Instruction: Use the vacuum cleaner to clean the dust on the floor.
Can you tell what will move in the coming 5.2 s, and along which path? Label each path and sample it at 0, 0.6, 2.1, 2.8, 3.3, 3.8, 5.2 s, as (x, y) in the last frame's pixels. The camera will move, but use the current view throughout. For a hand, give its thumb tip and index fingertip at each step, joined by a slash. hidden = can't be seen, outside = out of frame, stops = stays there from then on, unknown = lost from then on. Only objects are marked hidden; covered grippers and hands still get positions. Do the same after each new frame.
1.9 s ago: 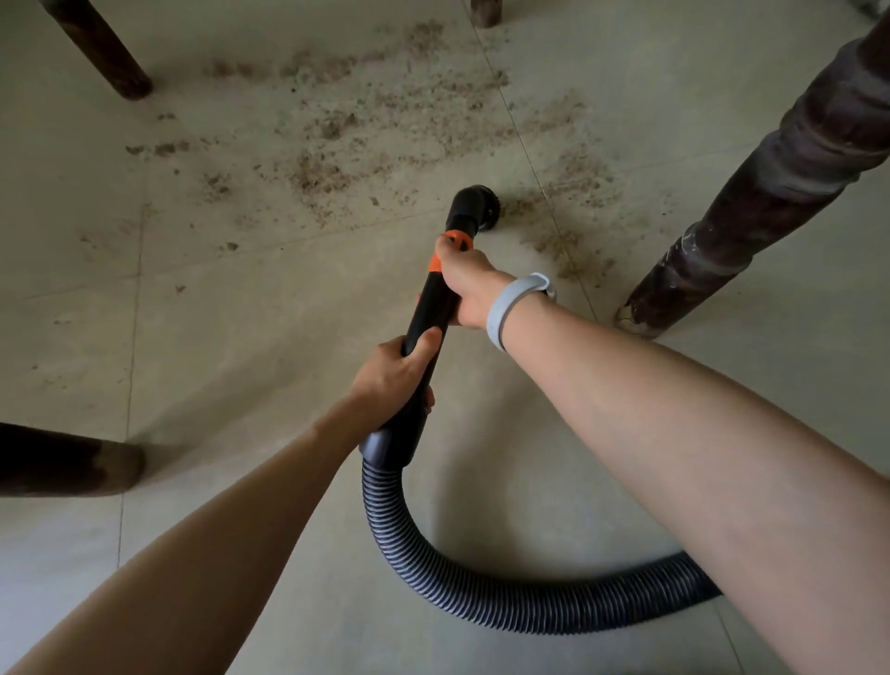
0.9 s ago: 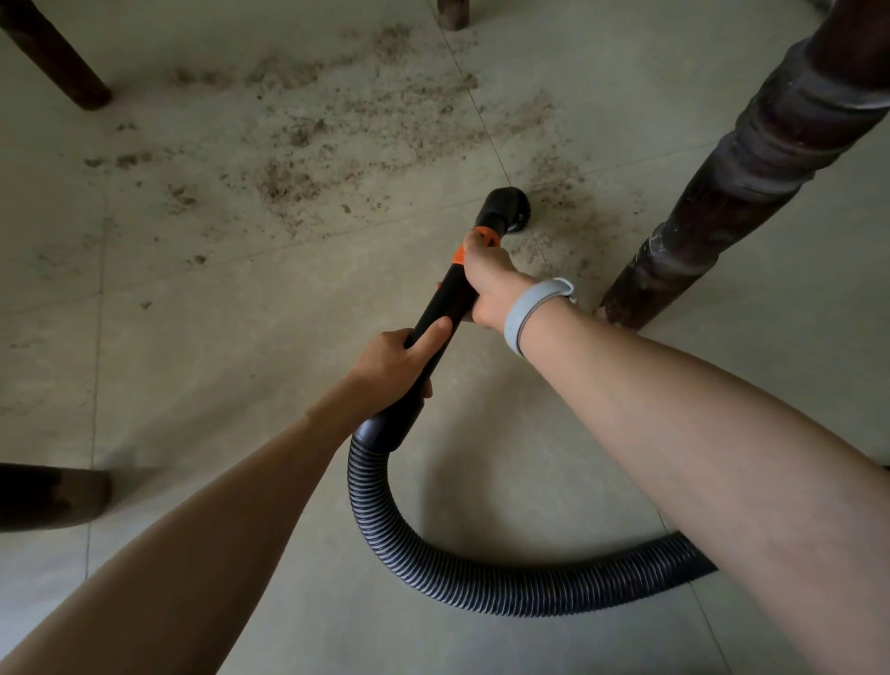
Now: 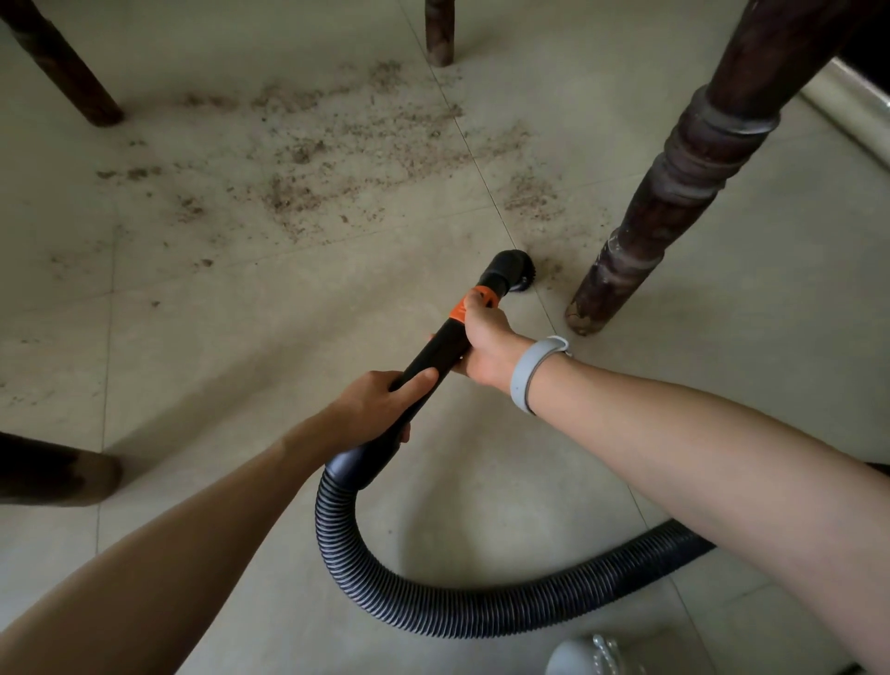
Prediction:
black and orange vacuum wand with hose: (445, 348) (420, 396) (426, 407) (447, 294) (455, 302) (456, 343) (415, 375)
left hand: (434, 367)/(419, 407) (406, 428)/(387, 468) (423, 434)/(394, 469) (439, 325)/(413, 352) (443, 332)/(417, 355) (435, 379)/(411, 399) (411, 407)/(390, 428)
right hand: (466, 296)/(453, 321) (439, 342)/(429, 363) (446, 355)/(433, 375) (458, 237)/(451, 257) (469, 239)/(469, 264) (477, 283)/(473, 309) (432, 312)/(435, 333)

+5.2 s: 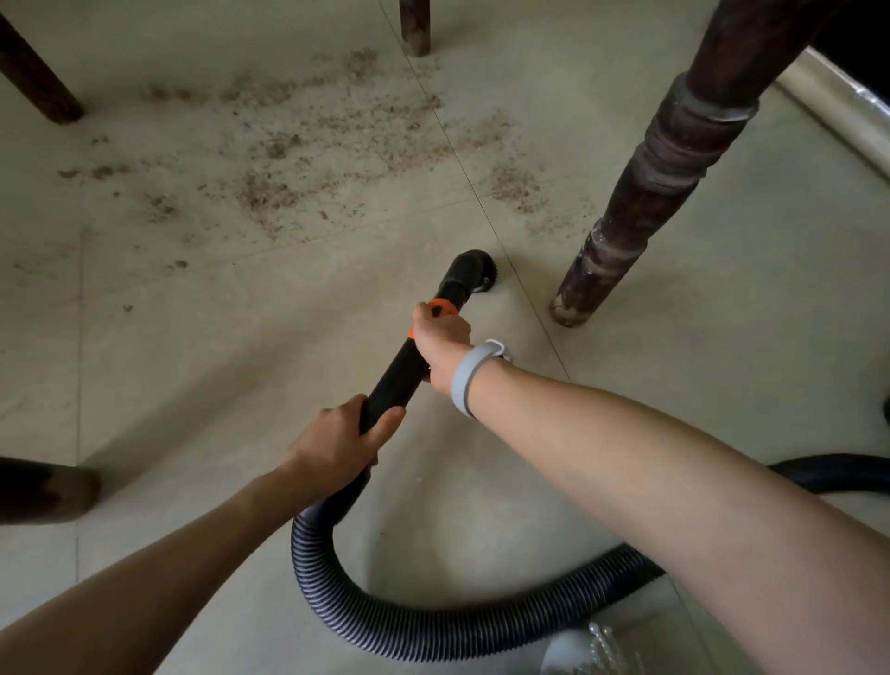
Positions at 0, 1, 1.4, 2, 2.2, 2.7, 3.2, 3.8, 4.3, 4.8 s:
black and orange vacuum wand with hose: (403, 373) (390, 377) (446, 292) (458, 258) (475, 252) (482, 237) (476, 256) (440, 297) (464, 274) (456, 273)
left hand: (400, 406)/(379, 428) (383, 416)/(365, 437) (426, 341)/(410, 354) (443, 288)/(426, 301) (453, 296)/(432, 310) (460, 261)/(439, 287) (444, 295)/(422, 301) (411, 360)/(390, 367) (437, 321)/(414, 334) (434, 323)/(405, 333)
right hand: (417, 308)/(422, 330) (403, 313)/(414, 334) (445, 234)/(450, 258) (476, 214)/(465, 235) (494, 205)/(484, 229) (502, 198)/(490, 219) (488, 228)/(481, 250) (434, 271)/(436, 290) (469, 243)/(462, 266) (457, 242)/(448, 268)

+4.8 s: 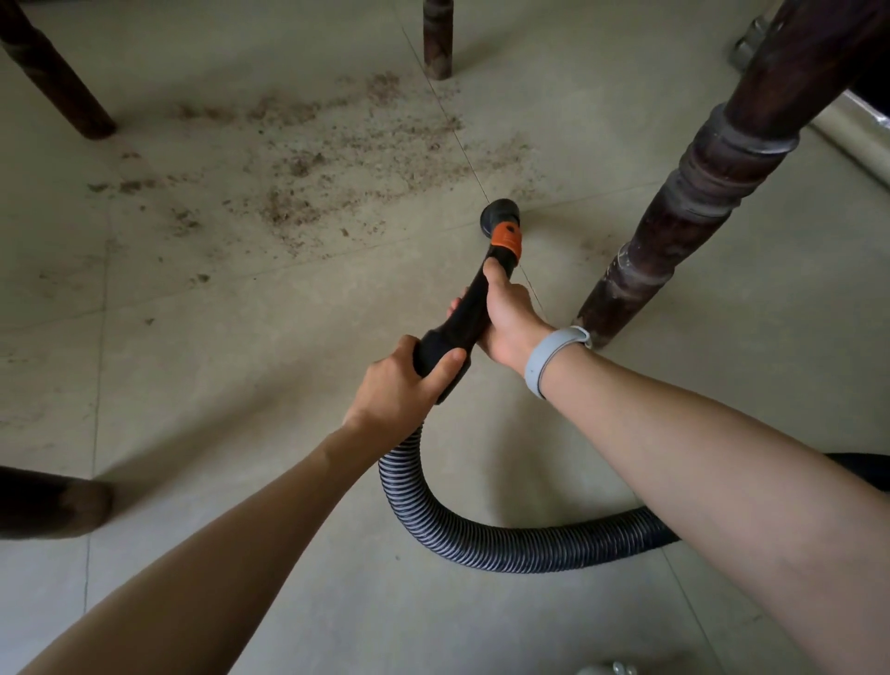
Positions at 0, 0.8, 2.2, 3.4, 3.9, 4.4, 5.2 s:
black and orange vacuum wand with hose: (480, 295) (468, 348) (539, 265) (526, 509) (645, 507) (682, 402) (689, 332)
left hand: (458, 346)/(427, 354) (435, 425)/(412, 425) (487, 283)/(465, 305) (468, 449)/(446, 454) (590, 495)/(567, 506) (700, 470)/(664, 465) (683, 392)/(647, 380)
right hand: (481, 264)/(470, 289) (458, 329)/(456, 347) (557, 239)/(540, 265) (509, 431)/(523, 441) (648, 431)/(648, 448) (675, 338)/(667, 357) (689, 276)/(679, 298)

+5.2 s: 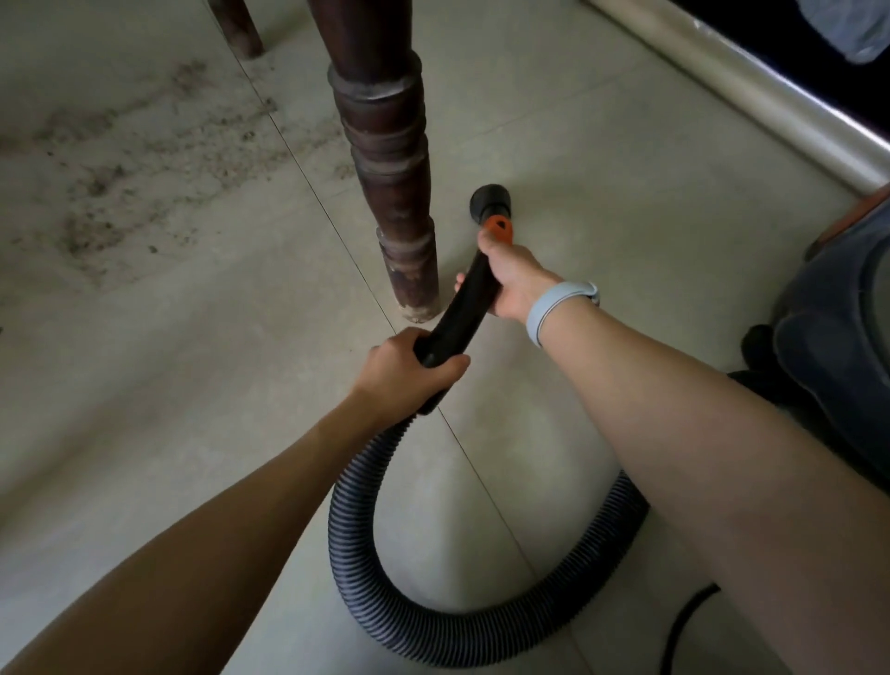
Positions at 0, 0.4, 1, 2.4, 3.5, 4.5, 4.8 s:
black and orange vacuum wand with hose: (477, 290) (485, 256) (461, 412) (546, 610) (517, 522) (238, 530) (32, 582)
left hand: (465, 354)/(440, 348) (487, 319)/(454, 316) (424, 504)/(403, 485) (476, 672)/(498, 635) (467, 592)/(473, 570) (231, 612)/(235, 615) (42, 636)/(64, 623)
right hand: (472, 231)/(477, 254) (480, 198)/(479, 225) (468, 353)/(491, 360) (607, 555)/(596, 555) (570, 452)/(560, 465) (240, 444)/(260, 462) outside/(29, 522)

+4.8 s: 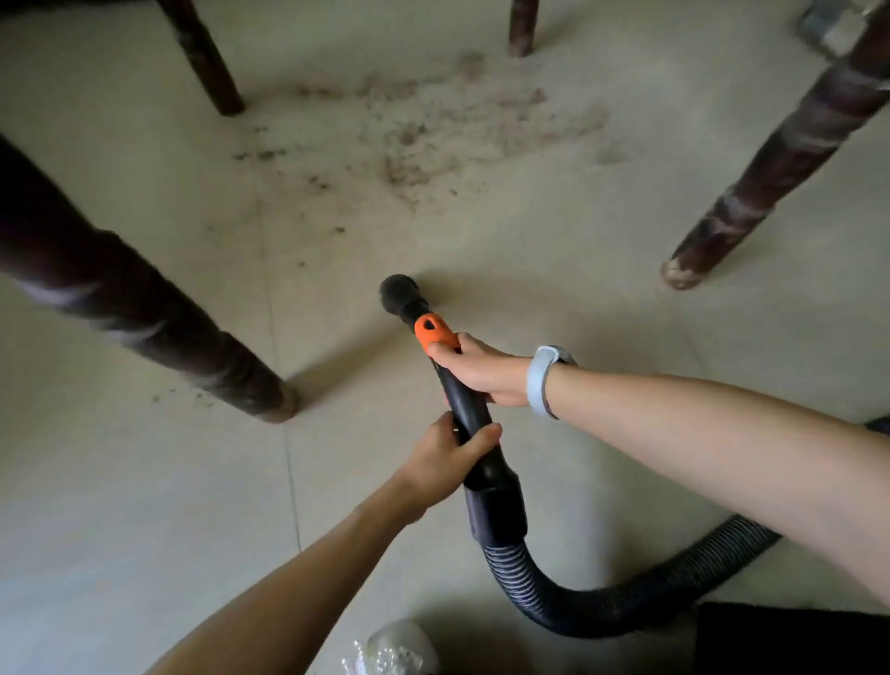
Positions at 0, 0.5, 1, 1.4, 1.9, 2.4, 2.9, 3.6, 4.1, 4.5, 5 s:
black and orange vacuum wand with hose: (463, 394) (350, 401) (412, 414) (428, 457) (358, 491) (246, 498) (154, 503) (71, 587) outside (28, 610) outside
left hand: (496, 424)/(485, 427) (394, 414)/(388, 433) (320, 433)/(329, 434) (374, 412)/(376, 419) (292, 468)/(302, 478) (204, 451)/(224, 463) (119, 446)/(138, 455) (16, 535)/(41, 530) outside outside outside
right hand: (429, 342)/(437, 358) (300, 367)/(322, 371) (385, 422)/(412, 419) (397, 470)/(423, 462) (335, 516)/(363, 488) (198, 516)/(242, 506) (119, 545)/(169, 535) (45, 632)/(99, 615) outside/(20, 522) (15, 649)/(71, 642) outside

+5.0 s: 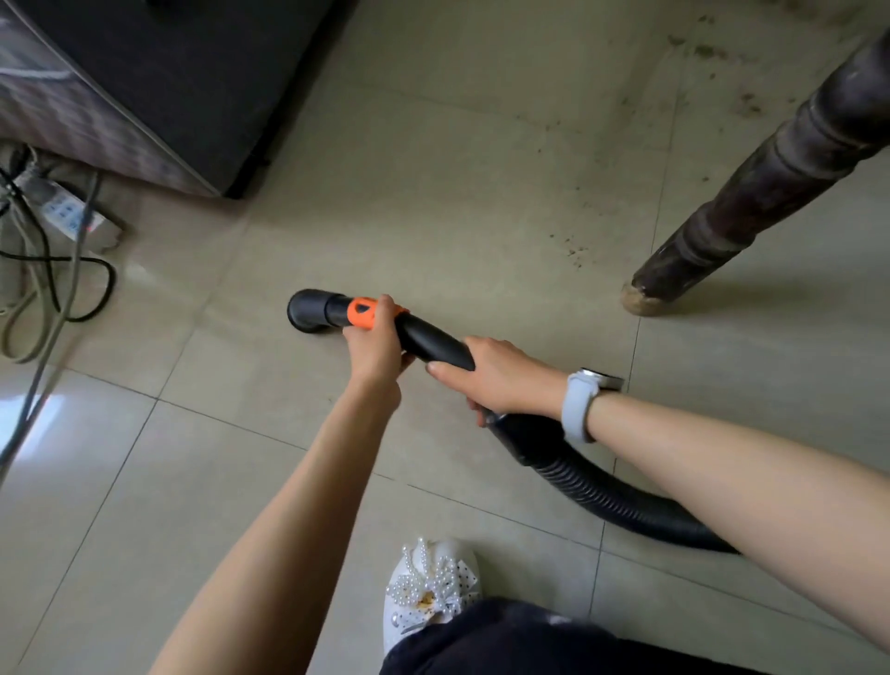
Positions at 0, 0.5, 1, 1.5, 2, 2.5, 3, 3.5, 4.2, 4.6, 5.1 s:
black and orange vacuum wand with hose: (428, 342) (490, 373) (480, 382) (624, 370) (693, 358) (666, 360) (658, 323) (626, 343) (618, 396) (699, 452) (634, 291)
left hand: (389, 300)/(393, 309) (458, 346)/(458, 351) (443, 357)/(445, 357) (594, 317)/(594, 332) (677, 297)/(669, 321) (533, 421)/(510, 341) (532, 423)/(510, 340) (538, 347)/(525, 355) (610, 333)/(581, 333) (678, 391)/(661, 395) (586, 211)/(569, 227)
right hand: (426, 364)/(457, 372) (506, 399)/(530, 403) (489, 409)/(518, 409) (623, 398)/(662, 408) (675, 379)/(699, 405) (647, 376)/(672, 403) (634, 333)/(646, 360) (606, 359)/(626, 382) (605, 409)/(629, 416) (683, 463)/(715, 473) (633, 318)/(664, 322)

